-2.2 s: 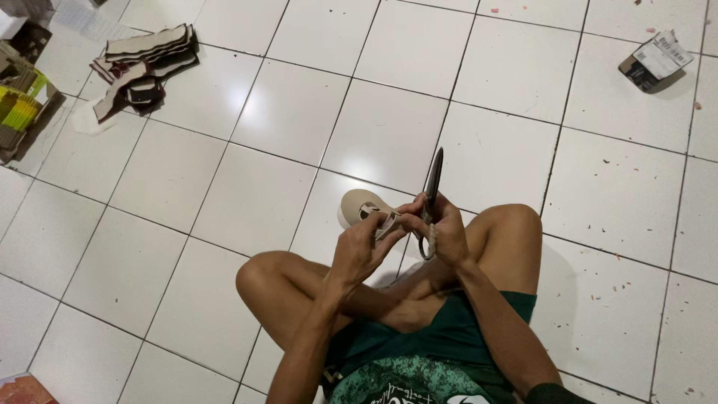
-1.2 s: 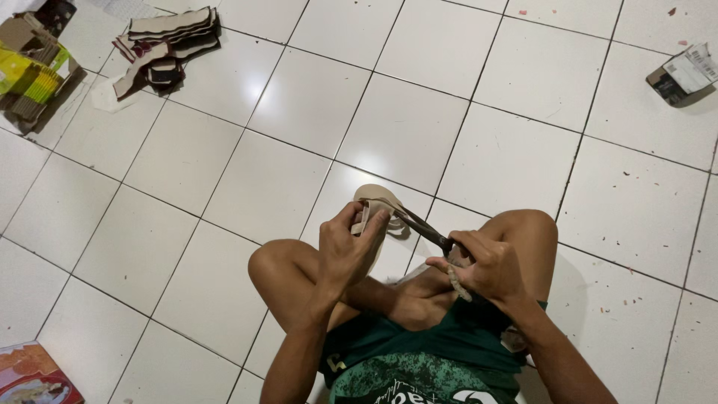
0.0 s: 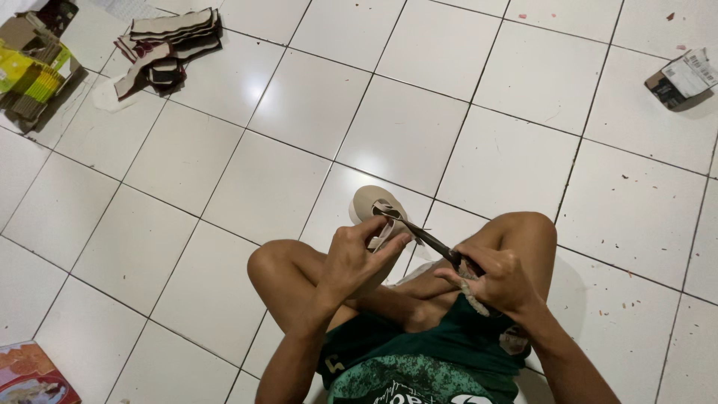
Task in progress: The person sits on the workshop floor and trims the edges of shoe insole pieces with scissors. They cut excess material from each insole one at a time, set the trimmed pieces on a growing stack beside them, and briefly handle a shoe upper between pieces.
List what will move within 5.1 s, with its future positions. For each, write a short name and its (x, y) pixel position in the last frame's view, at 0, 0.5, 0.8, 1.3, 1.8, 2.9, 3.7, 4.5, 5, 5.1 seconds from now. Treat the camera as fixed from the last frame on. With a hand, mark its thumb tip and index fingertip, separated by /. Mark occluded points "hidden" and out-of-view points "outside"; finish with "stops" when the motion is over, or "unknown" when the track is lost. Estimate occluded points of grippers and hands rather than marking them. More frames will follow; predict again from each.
large metal scissors: (449, 254) (449, 257) (466, 236) (451, 243) (451, 249) (453, 253) (449, 262) (462, 268) (471, 265) (470, 289)
beige strapped shoe upper: (384, 236) (394, 243) (418, 238) (397, 258) (384, 266) (378, 257) (379, 268) (402, 261) (399, 206) (406, 200)
left hand: (407, 239)/(395, 238) (413, 250)/(403, 236) (422, 251)/(418, 226) (390, 214)/(404, 207) (386, 216)/(398, 215) (393, 226)/(392, 217) (407, 250)/(405, 244) (428, 250)/(426, 247) (418, 232)/(421, 211) (414, 224)/(413, 205)
right hand: (440, 278)/(455, 253) (438, 281)/(455, 256) (433, 252)/(442, 231) (433, 255)/(444, 238) (438, 272)/(448, 246) (440, 271)/(457, 248) (437, 285)/(448, 267) (443, 292)/(461, 267) (467, 287)/(477, 269) (468, 305)/(475, 283)

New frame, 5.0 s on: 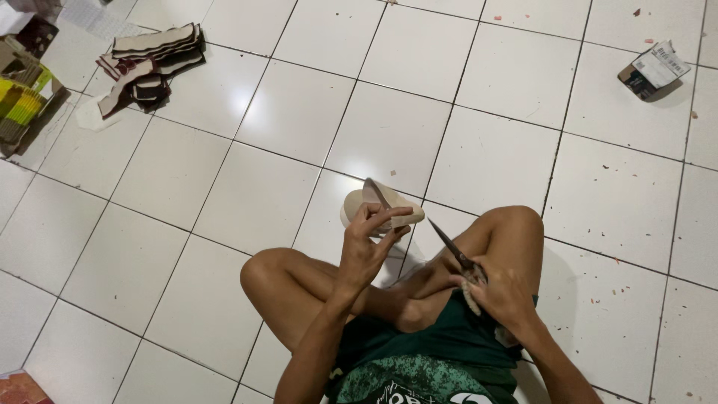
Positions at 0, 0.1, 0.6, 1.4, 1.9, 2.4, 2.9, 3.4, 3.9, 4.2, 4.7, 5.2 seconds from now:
large metal scissors: (463, 260) (464, 285) (460, 294) stops
beige strapped shoe upper: (389, 206) (396, 201) (446, 224) (381, 224) (401, 205) (392, 194) (393, 196) (398, 183) (421, 173) stops
beige strapped shoe upper: (356, 206) (356, 206) (356, 206) (356, 206) (356, 206) (356, 206) (356, 206) (356, 206) (369, 211) (370, 213) (378, 228) (389, 231)
left hand: (410, 231)/(411, 210) (405, 224)/(404, 205) (420, 272)/(419, 240) (400, 221)/(414, 205) (409, 237)/(409, 218) (398, 206)/(401, 215) (399, 205)/(411, 209) (409, 203)/(411, 198) (385, 229)/(383, 210) (389, 217)/(385, 203) (398, 229)/(377, 204) (415, 224)/(400, 203)
right hand: (462, 283)/(470, 265) (464, 301)/(470, 279) (476, 211)/(454, 225) (423, 225)/(431, 190) (415, 197)/(417, 192) (430, 189)/(418, 184) (419, 200)/(416, 188) (419, 201)/(431, 185) (427, 178)/(425, 170) (411, 195)/(414, 181) (398, 222)/(395, 206) (407, 195)/(405, 192)

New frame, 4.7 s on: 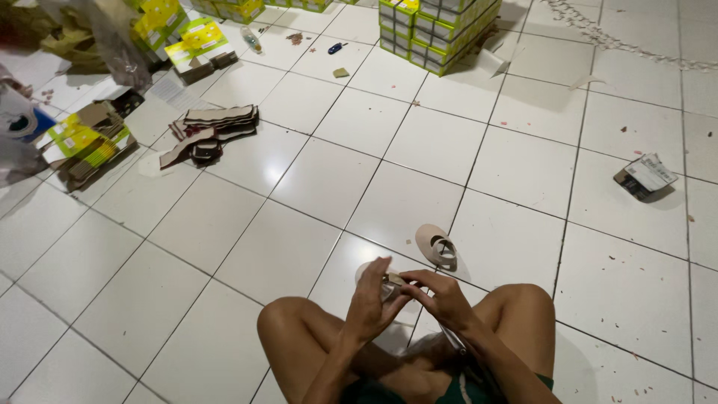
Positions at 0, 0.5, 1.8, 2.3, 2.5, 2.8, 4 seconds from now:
large metal scissors: (464, 361) (464, 361) (463, 305) (465, 314) (465, 316) (464, 319) (478, 280)
beige strapped shoe upper: (390, 286) (405, 286) (391, 286) (398, 296) (399, 297) (400, 302) (434, 352)
left hand: (407, 295)/(389, 269) (424, 291)/(411, 270) (400, 270)/(391, 266) (409, 284)/(403, 279) (412, 289)/(404, 282) (413, 297)/(403, 292) (416, 304)/(417, 270)
right hand: (407, 289)/(405, 273) (417, 263)/(416, 261) (449, 330)/(470, 298) (452, 338)/(468, 310) (452, 340)/(468, 311) (452, 343)/(467, 316) (449, 298)/(448, 289)

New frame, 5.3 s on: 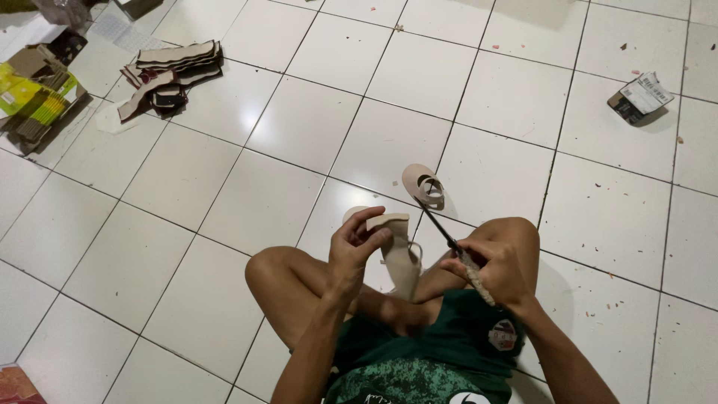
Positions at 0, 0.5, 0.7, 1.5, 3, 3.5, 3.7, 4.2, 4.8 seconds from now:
large metal scissors: (458, 249) (449, 250) (447, 252) (450, 259) hidden (448, 315) stops
beige strapped shoe upper: (397, 251) (373, 249) (376, 255) (375, 261) (436, 226) (456, 219) (447, 224) (382, 212) (399, 200)
left hand: (387, 231)/(385, 207) (375, 219)/(371, 207) (384, 227)/(383, 215) (398, 239)/(397, 227) (424, 243)/(421, 220) (431, 236)/(408, 222) (426, 238)/(400, 231) (418, 219)/(435, 213) (409, 229)/(410, 216)
right hand: (443, 267)/(451, 251) (434, 271)/(455, 245) (434, 274)/(449, 247) (437, 284)/(450, 259) (467, 223)/(439, 232) (468, 206)/(462, 208) (457, 208)/(451, 204) (448, 235)/(454, 206) (425, 227)/(428, 221)

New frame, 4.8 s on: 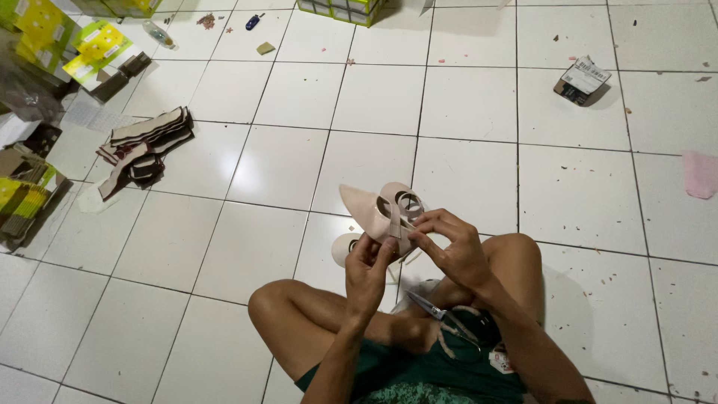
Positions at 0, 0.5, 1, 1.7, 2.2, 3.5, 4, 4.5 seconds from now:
beige strapped shoe upper: (379, 218) (403, 276) (398, 228) (415, 191) (406, 200) (394, 198) stops
beige strapped shoe upper: (348, 249) (348, 249) (348, 249) (348, 249) (348, 249) (355, 234) (348, 233) (356, 240)
left hand: (394, 243)/(394, 230) (382, 246)/(421, 244) (402, 231)/(406, 225) (440, 293)/(432, 257) (452, 342)/(464, 309) (368, 253)/(365, 249) (369, 248)/(367, 247) (346, 255)/(347, 233)
right hand: (409, 238)/(410, 231) (448, 236)/(445, 246) (419, 235)/(420, 226) (417, 231)/(424, 223) (419, 211)/(418, 205) (379, 242)/(382, 231) (387, 225)/(384, 216) (379, 275)/(389, 223)

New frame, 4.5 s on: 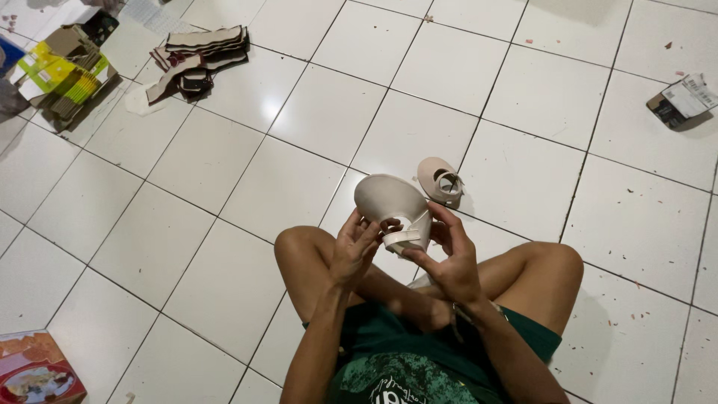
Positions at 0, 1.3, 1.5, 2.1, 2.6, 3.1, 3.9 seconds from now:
beige strapped shoe upper: (394, 213) (393, 226) (388, 230) (405, 239) (412, 245) stops
left hand: (375, 225)/(381, 203) (388, 238)/(385, 216) (401, 251)/(398, 232) (404, 268)/(404, 253) (425, 278)/(419, 254) (423, 277)/(418, 251) (412, 266)/(419, 252)
right hand: (404, 254)/(428, 204) (418, 243)/(425, 211) (417, 245)/(426, 210) (432, 226)/(429, 199) (441, 221)/(434, 198) (437, 238)/(427, 236) (440, 239)/(430, 241)

